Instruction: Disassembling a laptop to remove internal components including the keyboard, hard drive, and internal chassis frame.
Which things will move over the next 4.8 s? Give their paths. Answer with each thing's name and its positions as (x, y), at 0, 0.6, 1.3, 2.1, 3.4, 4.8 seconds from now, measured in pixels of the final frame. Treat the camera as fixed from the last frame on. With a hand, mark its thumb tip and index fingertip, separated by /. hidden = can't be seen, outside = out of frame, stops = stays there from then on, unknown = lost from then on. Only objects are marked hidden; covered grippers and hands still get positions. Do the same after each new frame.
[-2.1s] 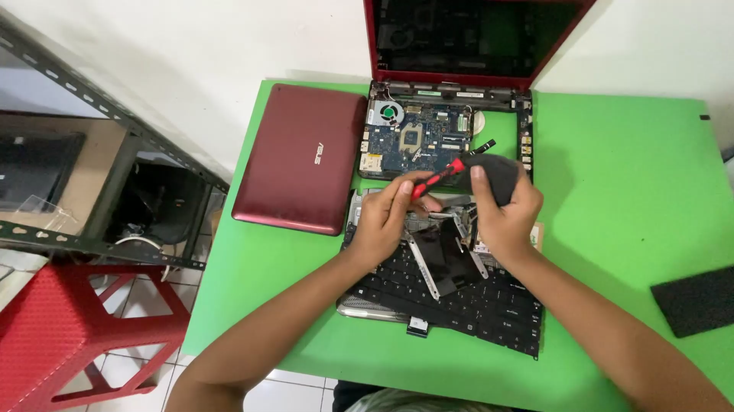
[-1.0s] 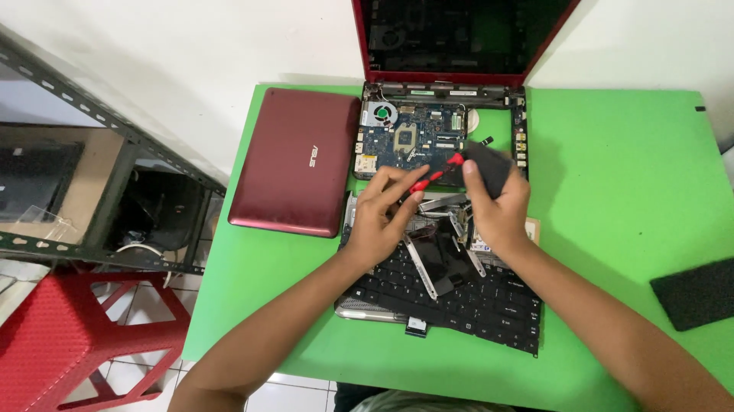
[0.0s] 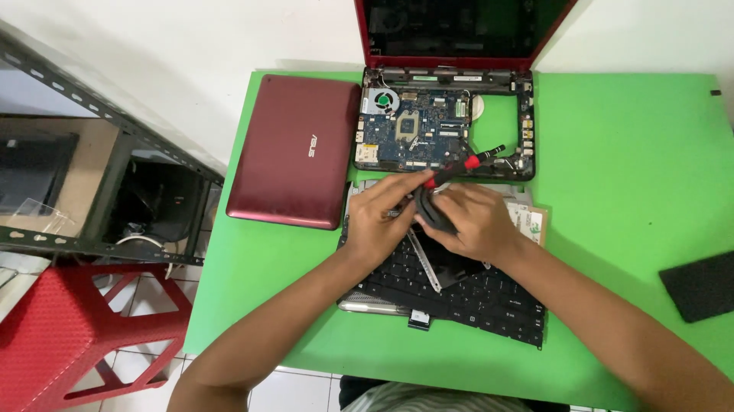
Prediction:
red and black screwdriver: (454, 171) (449, 165) (442, 160) (442, 162) (475, 156) (485, 191)
black cleaning cloth: (434, 211) (516, 147) (510, 147) (513, 158) (535, 135) (512, 151)
left hand: (420, 192)/(431, 175) (426, 186)/(421, 179) (421, 183)/(410, 177) (412, 177)/(404, 168) (451, 213)/(440, 220) (435, 200)/(438, 195)
right hand: (416, 220)/(432, 206) (507, 138)/(492, 159) (499, 139)/(486, 153) (503, 152)/(489, 164) (523, 128)/(502, 137) (494, 152)/(468, 150)

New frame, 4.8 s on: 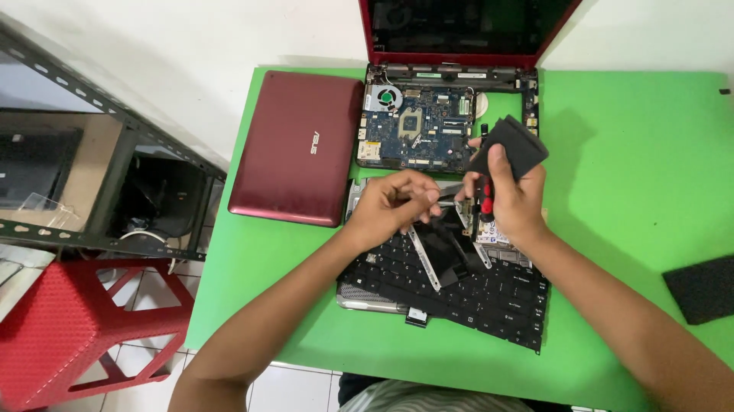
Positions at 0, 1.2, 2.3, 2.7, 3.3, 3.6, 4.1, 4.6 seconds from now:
red and black screwdriver: (485, 189) hidden hidden hidden (440, 244) stops
black cleaning cloth: (513, 149) (457, 181) (459, 177) (465, 171) (460, 182) (481, 158) (499, 142) (501, 138)
left hand: (435, 198)/(438, 192) (400, 159)/(409, 152) (414, 169)/(411, 155) (425, 184)/(409, 141) (416, 187)/(421, 179) (384, 153)/(381, 153) (415, 152)/(409, 138) (413, 146)/(412, 143)
right hand: (495, 150)/(468, 148) (439, 176)/(449, 197) (443, 174)/(451, 187) (450, 176)/(453, 193) (443, 182)/(450, 195) (462, 158)/(457, 183) (488, 139)/(473, 147) (489, 136)/(476, 144)

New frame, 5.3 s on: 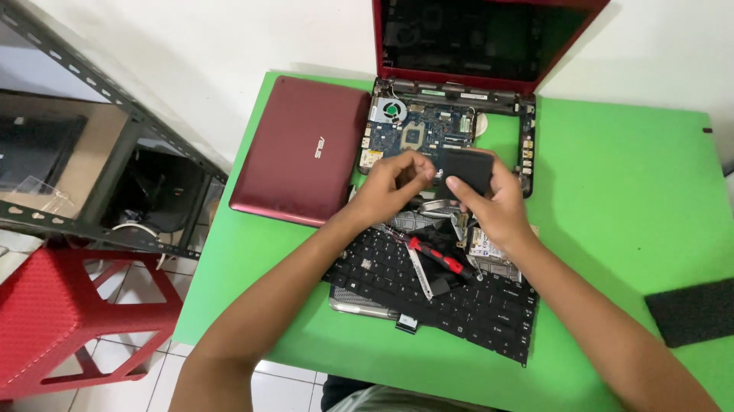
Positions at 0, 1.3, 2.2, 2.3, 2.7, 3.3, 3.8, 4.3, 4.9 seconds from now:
black cleaning cloth: (468, 173) (486, 169) (466, 179) (471, 177) (461, 185) (481, 183) (468, 186) stops
right hand: (453, 181)/(461, 158) (472, 165)/(472, 147) (451, 178)/(459, 158) (462, 173)/(465, 158) (445, 184)/(450, 169) (474, 164)/(467, 169) (452, 177)/(452, 175) (453, 177)/(450, 174) (450, 179)/(447, 178)

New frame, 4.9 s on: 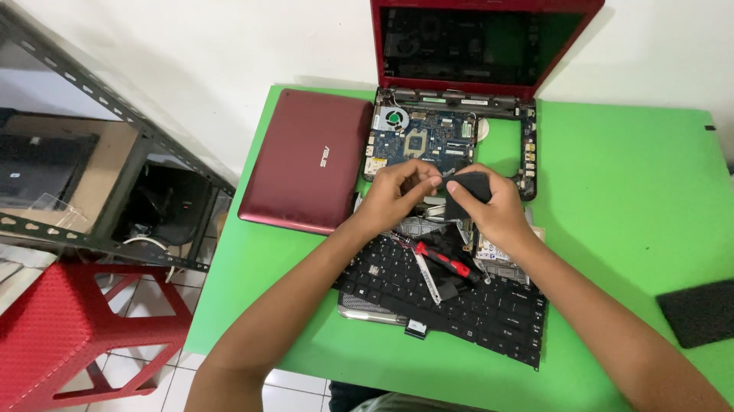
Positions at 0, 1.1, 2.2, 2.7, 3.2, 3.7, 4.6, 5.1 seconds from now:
black cleaning cloth: (469, 191) (475, 185) (474, 188) (470, 187) (474, 185) (478, 184) (526, 153) (475, 288)
small metal screwdriver bit: (447, 174) (447, 180) (448, 178) (448, 174) (448, 178) (451, 182) (424, 153) hidden
left hand: (439, 180)/(440, 177) (440, 183)/(441, 184) (439, 184)/(443, 180) (438, 180)/(440, 178) (439, 185)/(441, 178) (442, 188)/(443, 182) (418, 156)/(414, 158) (417, 216)/(433, 210)
right hand: (453, 184)/(449, 183) (455, 184)/(455, 175) (454, 184)/(453, 178) (449, 191)/(451, 179) (452, 186)/(455, 177) (463, 178)/(460, 173) (529, 132)/(512, 133) (467, 283)/(468, 255)

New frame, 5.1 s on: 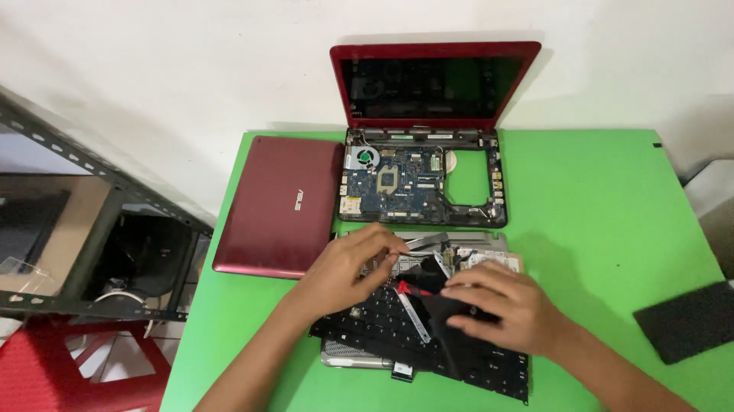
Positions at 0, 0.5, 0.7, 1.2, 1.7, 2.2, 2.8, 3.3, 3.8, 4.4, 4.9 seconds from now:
black cleaning cloth: (456, 326) (499, 340) stops
maroon ASUS netbook: (279, 205) (279, 205) (279, 205) (279, 205) (279, 205) (285, 206) (276, 211) (224, 182) (163, 131) (180, 133) (288, 151)
maroon Toshiba laptop: (423, 136) (423, 136) (423, 136) (423, 136) (423, 136) (423, 136) (423, 136) (423, 136) (424, 137) (422, 165) (441, 166)
hard drive with white label: (489, 262) (490, 275) (491, 278) (484, 271) (478, 267) (482, 260) (483, 261) (485, 257) (492, 260) stops
left hand: (391, 259)/(406, 252) (404, 279)/(399, 283) (394, 262)/(394, 269) (405, 273)/(398, 279) (270, 187)/(268, 184) (286, 214)/(235, 214) (248, 205)/(233, 203) (181, 205)/(173, 195) (150, 187)/(140, 181) (170, 181)/(158, 172) (262, 193)/(250, 179)
right hand: (448, 322)/(446, 294) (491, 296)/(477, 251) (485, 307)/(479, 256) (473, 300)/(476, 245) (468, 293)/(472, 242) (468, 281)/(481, 230) (469, 280)/(482, 231) (474, 266)/(478, 228) (472, 81)/(485, 38) (465, 211)/(458, 192) (459, 223)/(457, 217)

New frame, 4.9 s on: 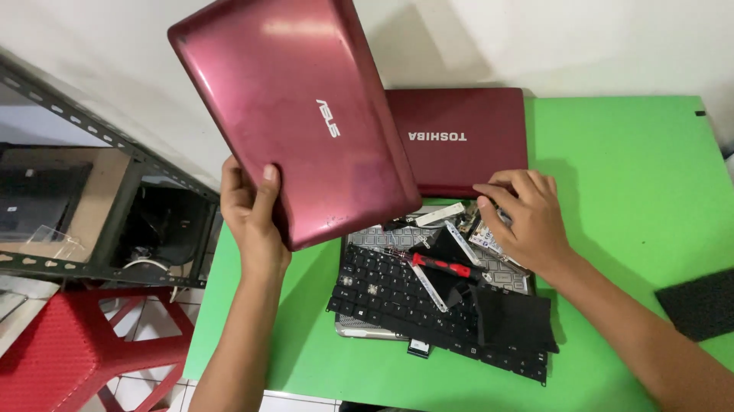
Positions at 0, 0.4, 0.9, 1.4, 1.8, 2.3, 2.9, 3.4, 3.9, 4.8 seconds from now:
maroon ASUS netbook: (298, 120) (369, 136) (439, 177) (457, 150) (446, 134) (448, 135) (442, 158) (466, 171) (487, 153) (481, 157)
left hand: (271, 165)/(259, 150) (347, 184)/(332, 171) (405, 227)/(392, 234) (396, 215)/(380, 143) (390, 188)/(375, 157) (388, 186)/(355, 146) (316, 143)/(308, 123) (419, 129)/(405, 117) (456, 225)/(463, 166) (444, 215)/(459, 172)
right hand: (480, 198)/(478, 192) (467, 307)/(476, 220) (526, 178)/(516, 164) (527, 128)/(521, 127) (526, 130)/(531, 110) (519, 148)/(528, 124) (565, 138)/(529, 125) (495, 178)/(479, 163) (487, 188)/(469, 172) (480, 209)/(475, 196)

